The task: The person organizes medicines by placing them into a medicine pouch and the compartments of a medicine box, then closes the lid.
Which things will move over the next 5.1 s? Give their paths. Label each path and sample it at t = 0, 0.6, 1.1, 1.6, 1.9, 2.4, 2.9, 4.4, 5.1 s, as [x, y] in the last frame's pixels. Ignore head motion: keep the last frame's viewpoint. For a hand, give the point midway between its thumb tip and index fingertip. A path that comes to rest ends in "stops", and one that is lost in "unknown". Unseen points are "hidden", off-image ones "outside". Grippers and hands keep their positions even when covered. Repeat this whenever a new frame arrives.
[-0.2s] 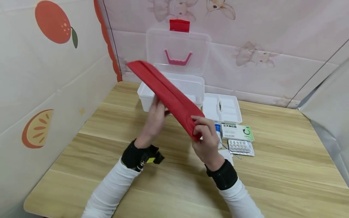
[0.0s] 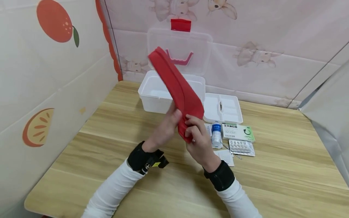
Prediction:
red fabric pouch: [179, 92] [201, 100] [191, 122] [186, 114] [185, 117] [176, 117] stops
left hand: [184, 101] [184, 113] [179, 119] [176, 115] [170, 118] [158, 122] [152, 112] [155, 121] [153, 119]
right hand: [184, 131] [185, 117] [184, 125] [185, 123] [185, 127] [181, 126] [183, 125] [183, 118] [242, 145]

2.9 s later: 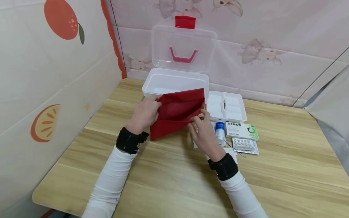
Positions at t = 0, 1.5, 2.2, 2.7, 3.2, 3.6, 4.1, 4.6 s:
small blister pack of round pills: [244, 144] [244, 144] [244, 144] [243, 144] [242, 143] [244, 144] [245, 144] [248, 136]
left hand: [156, 110] [159, 119] stops
right hand: [186, 123] [186, 116] [246, 143] [245, 146] [246, 146] [245, 145] [250, 146] [249, 134]

